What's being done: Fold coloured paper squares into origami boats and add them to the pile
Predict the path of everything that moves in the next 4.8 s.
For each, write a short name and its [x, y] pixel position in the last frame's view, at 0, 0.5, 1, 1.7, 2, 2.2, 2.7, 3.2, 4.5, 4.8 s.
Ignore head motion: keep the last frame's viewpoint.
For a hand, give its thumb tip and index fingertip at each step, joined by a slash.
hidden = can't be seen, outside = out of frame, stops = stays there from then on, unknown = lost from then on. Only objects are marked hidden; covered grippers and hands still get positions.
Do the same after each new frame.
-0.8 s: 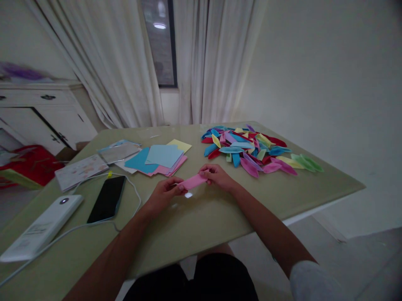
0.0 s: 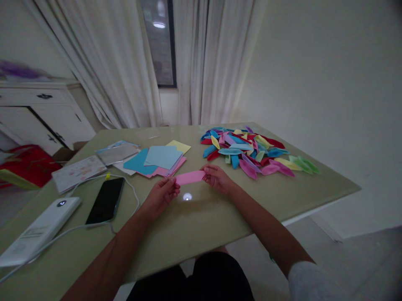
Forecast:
pink origami boat: [190, 177] [189, 178] [227, 131] [223, 138] stops
light blue paper square: [163, 157] [163, 157] [163, 157] [163, 157] [162, 155] [163, 156] [165, 155] [179, 173] [185, 171] [185, 172]
left hand: [178, 178]/[175, 182] [179, 177]/[176, 177] [174, 171]/[174, 171] [179, 171]/[178, 178] [178, 171]/[179, 178] [179, 171]/[179, 178] [166, 170]/[152, 160] [168, 176]/[169, 173] [177, 177]/[176, 186] [173, 175]/[173, 186]
right hand: [203, 170]/[203, 171] [203, 172]/[204, 171] [217, 144]/[219, 141] [167, 166]/[171, 157] [166, 167]/[170, 162] [168, 165]/[170, 162] [184, 161]/[184, 160] [199, 170]/[193, 164] [195, 167]/[196, 170] [195, 168]/[203, 164]

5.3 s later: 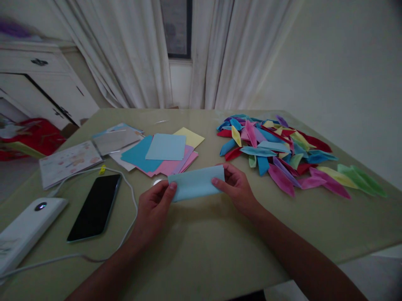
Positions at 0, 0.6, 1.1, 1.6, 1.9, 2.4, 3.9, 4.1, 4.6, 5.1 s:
light blue paper square: [197, 183] [196, 186] [196, 188] [197, 188] [196, 188] [196, 188] [196, 188] [196, 188] [215, 194] [208, 185]
left hand: [177, 184]/[178, 192] [175, 183]/[175, 193] [173, 183]/[174, 188] [172, 183]/[174, 185] [172, 182]/[174, 185] [172, 182]/[173, 186] [172, 183]/[171, 175] [172, 183]/[171, 176] [184, 190]/[180, 190] [182, 188]/[177, 188]
right hand: [211, 180]/[215, 174] [211, 182]/[213, 177] [211, 180]/[212, 177] [213, 177]/[211, 177] [213, 177]/[211, 177] [214, 175]/[211, 177] [214, 174]/[211, 177] [216, 172]/[212, 177] [182, 217]/[176, 198] [201, 189]/[183, 192]

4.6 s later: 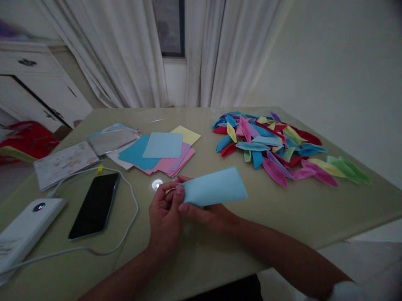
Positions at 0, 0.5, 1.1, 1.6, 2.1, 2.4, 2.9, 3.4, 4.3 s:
light blue paper square: [212, 187] [205, 179] [193, 175] [186, 178] [195, 171] [203, 161] [200, 165] stops
left hand: [182, 185]/[178, 185] [180, 183]/[175, 183] [170, 175]/[164, 176] [195, 195]/[190, 188] [155, 169]/[171, 174] [166, 171]/[167, 166] [174, 175]/[174, 176] [175, 177]/[173, 183] [176, 179]/[175, 178]
right hand: [181, 209]/[174, 193] [198, 183]/[181, 187] [215, 169]/[208, 173] [204, 172]/[207, 187] [212, 164]/[216, 179] [217, 157]/[221, 171] [215, 160]/[218, 173] [214, 161]/[217, 173] [214, 160]/[214, 169]

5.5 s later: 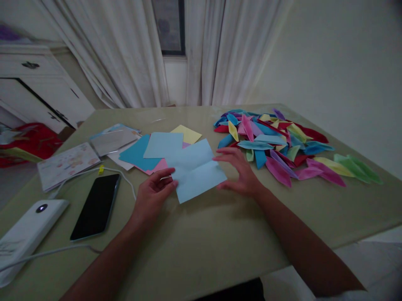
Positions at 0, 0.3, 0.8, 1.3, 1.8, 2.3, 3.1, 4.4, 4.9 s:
light blue paper square: [195, 170] [194, 177] [191, 178] [192, 180] [193, 180] [192, 181] [192, 181] [192, 180] [193, 201]
left hand: [179, 181]/[173, 170] [179, 182]/[174, 172] [187, 195]/[190, 195] [187, 194]/[190, 192] [187, 203]/[189, 193] [185, 208]/[190, 197] [181, 207]/[188, 197] [185, 216]/[189, 197] [214, 252]/[216, 220]
right hand: [215, 188]/[212, 161] [214, 184]/[201, 180] [205, 190]/[206, 191] [206, 184]/[209, 184] [209, 183]/[215, 184] [208, 183]/[215, 184] [209, 183]/[216, 184] [203, 209]/[209, 183] [206, 188]/[203, 173]

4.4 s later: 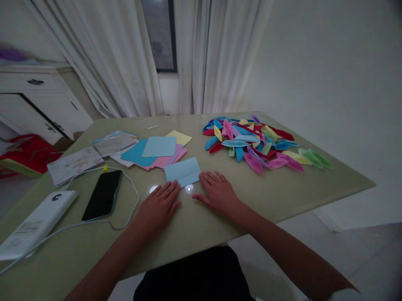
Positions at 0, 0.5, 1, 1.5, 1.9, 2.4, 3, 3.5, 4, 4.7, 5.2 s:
light blue paper square: [183, 173] [185, 190] [189, 183] [188, 183] stops
left hand: [179, 202]/[182, 188] [202, 227]/[204, 203] [185, 198]/[188, 180] [180, 193]/[182, 186] [181, 189]/[182, 187] [180, 188]/[182, 184] [182, 194]/[183, 185] [181, 194]/[183, 184] [183, 195]/[183, 184] [183, 201]/[185, 186] [178, 197]/[184, 190]
right hand: [193, 196]/[198, 176] [196, 180]/[194, 169] [194, 193]/[191, 179] [196, 197]/[194, 185] [195, 185]/[194, 186] [197, 179]/[200, 179] [199, 178]/[203, 179] [199, 180]/[206, 178] [199, 179]/[203, 176] [198, 192]/[200, 186] [193, 187]/[194, 188]

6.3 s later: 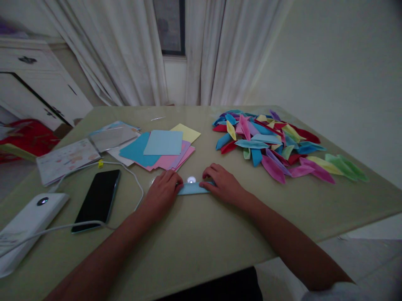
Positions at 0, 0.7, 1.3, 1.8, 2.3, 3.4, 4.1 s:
light blue paper square: [192, 189] [195, 194] [195, 172] [194, 180] [194, 184] stops
left hand: [181, 183]/[181, 185] [183, 194]/[192, 191] [178, 181]/[182, 167] [181, 187]/[182, 188] [179, 188]/[186, 190] [185, 202]/[197, 202] [194, 202]/[195, 205]
right hand: [201, 184]/[204, 179] [197, 193]/[199, 197] [208, 172]/[213, 171] [203, 178]/[205, 175] [203, 177]/[201, 176] [207, 173]/[201, 172] [203, 211]/[202, 207]

